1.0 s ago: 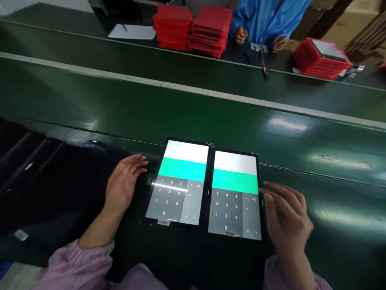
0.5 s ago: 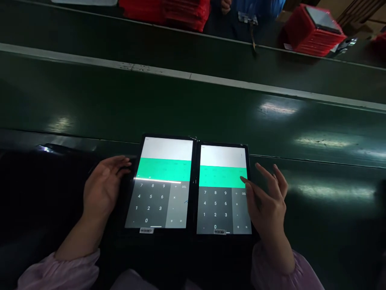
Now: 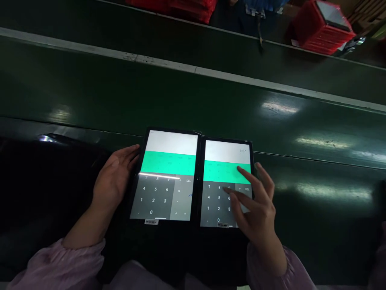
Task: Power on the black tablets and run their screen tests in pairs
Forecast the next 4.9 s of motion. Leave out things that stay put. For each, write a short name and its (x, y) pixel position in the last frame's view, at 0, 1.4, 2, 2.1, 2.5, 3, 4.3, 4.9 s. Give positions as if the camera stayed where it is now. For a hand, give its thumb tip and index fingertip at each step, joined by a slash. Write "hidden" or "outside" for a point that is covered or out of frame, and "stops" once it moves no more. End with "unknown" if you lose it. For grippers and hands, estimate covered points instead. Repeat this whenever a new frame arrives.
black tablet: (165, 176) (165, 176) (174, 177) (176, 177) (176, 176) (177, 177) (175, 178) (173, 178)
left hand: (120, 150)/(131, 148) (132, 151)/(135, 145) (144, 160)/(146, 142) (146, 161)/(147, 142) (147, 164)/(147, 142) (154, 176)/(146, 142) (143, 155)/(148, 140) (148, 145)/(149, 135)
right hand: (234, 190)/(223, 188) (247, 178)/(238, 173) (180, 172)/(179, 166) (180, 169)/(180, 166) (186, 169)/(186, 170) (174, 177)/(173, 177) (225, 163)/(221, 164) (241, 171)/(233, 167)

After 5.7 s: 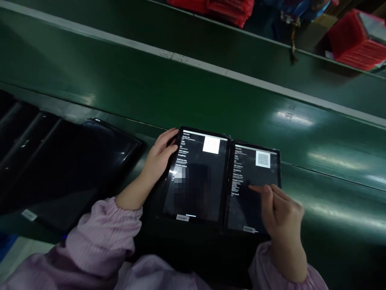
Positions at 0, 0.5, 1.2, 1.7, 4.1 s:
black tablet with oranges wallpaper: (80, 177) (80, 177) (80, 177) (80, 177) (82, 168)
left hand: (176, 143)/(180, 131) (185, 153)/(180, 128) (182, 137)/(183, 125) (181, 137)/(183, 125) (34, 158)/(39, 148)
right hand: (263, 185)/(246, 184) (270, 176)/(256, 170) (277, 176)/(261, 171) (265, 166)/(254, 161) unknown

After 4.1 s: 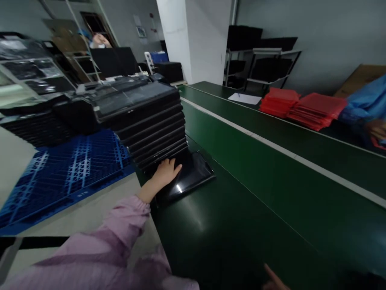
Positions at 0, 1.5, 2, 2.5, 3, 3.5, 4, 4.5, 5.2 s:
black tablet with oranges wallpaper: (184, 176) hidden hidden outside outside outside outside outside outside
black tablet with fox wallpaper: (134, 97) (132, 89) (181, 98) (209, 204) (214, 211) (218, 213) (207, 208) (224, 221) (232, 228)
left hand: (179, 163)/(178, 159) (114, 100)/(111, 87) (166, 110)/(136, 73) (207, 244)/(222, 248) (248, 192)/(246, 181) (254, 196)/(249, 186) (209, 182)/(206, 175) (225, 200)/(223, 193) (233, 210)/(230, 188)

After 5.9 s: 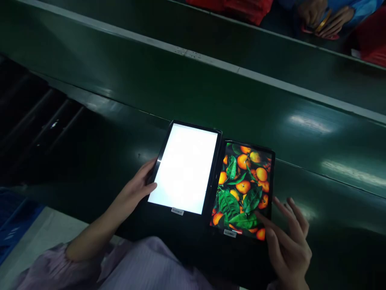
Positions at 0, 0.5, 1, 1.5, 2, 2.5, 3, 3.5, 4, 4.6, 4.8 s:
black tablet with fox wallpaper: (185, 168) (183, 166) (183, 166) (183, 165) (184, 165) (184, 165) (185, 165) (185, 165) (183, 166) (185, 160) (185, 159)
left hand: (158, 176)/(159, 157) (158, 188)/(154, 161) (160, 178)/(154, 157) (157, 191)/(152, 159) (155, 188)/(153, 160) (151, 188)/(152, 162) (155, 189)/(156, 162) (155, 190)/(155, 161) (155, 163)/(153, 151) (168, 132)/(167, 125) (168, 132)/(167, 126)
right hand: (266, 223)/(252, 211) (251, 243)/(235, 236) (255, 236)/(241, 224) (245, 234)/(232, 234) (247, 227)/(236, 225) (231, 230)/(218, 222) (234, 230)/(221, 222) (235, 226)/(222, 222) (265, 191)/(256, 186) (268, 180)/(258, 176) (264, 181)/(254, 175)

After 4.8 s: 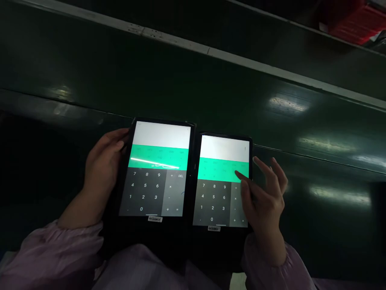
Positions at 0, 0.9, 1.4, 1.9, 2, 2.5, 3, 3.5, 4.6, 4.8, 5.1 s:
black tablet with fox wallpaper: (156, 168) (157, 169) (156, 169) (157, 170) (156, 171) (157, 168) (161, 169) (160, 168) (156, 177) stops
left hand: (128, 139)/(126, 131) (129, 141)/(127, 131) (129, 140)/(128, 131) (130, 142)/(129, 123) (130, 144)/(131, 125) (135, 156)/(143, 137) (144, 166)/(140, 135) (137, 162)/(141, 138) (139, 140)/(139, 120) (137, 143)/(136, 121) (139, 143)/(138, 120)
right hand: (244, 177)/(235, 172) (235, 182)/(225, 179) (247, 177)/(237, 173) (194, 175)/(189, 169) (177, 170)/(175, 164) (178, 165)/(176, 159) (162, 175)/(160, 170) (184, 164)/(181, 159) (232, 173)/(226, 168) (231, 178)/(224, 171) (227, 178)/(220, 172)

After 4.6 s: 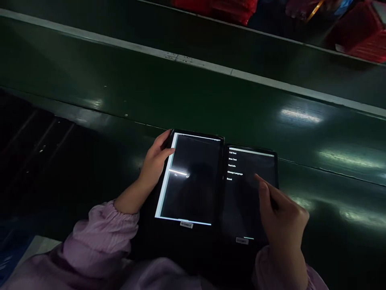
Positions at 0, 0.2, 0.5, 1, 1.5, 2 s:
right hand: (262, 180)/(252, 175) (262, 184)/(250, 179) (258, 183)/(246, 179) (244, 189)/(232, 183) (257, 185)/(245, 187) (254, 170)/(246, 165)

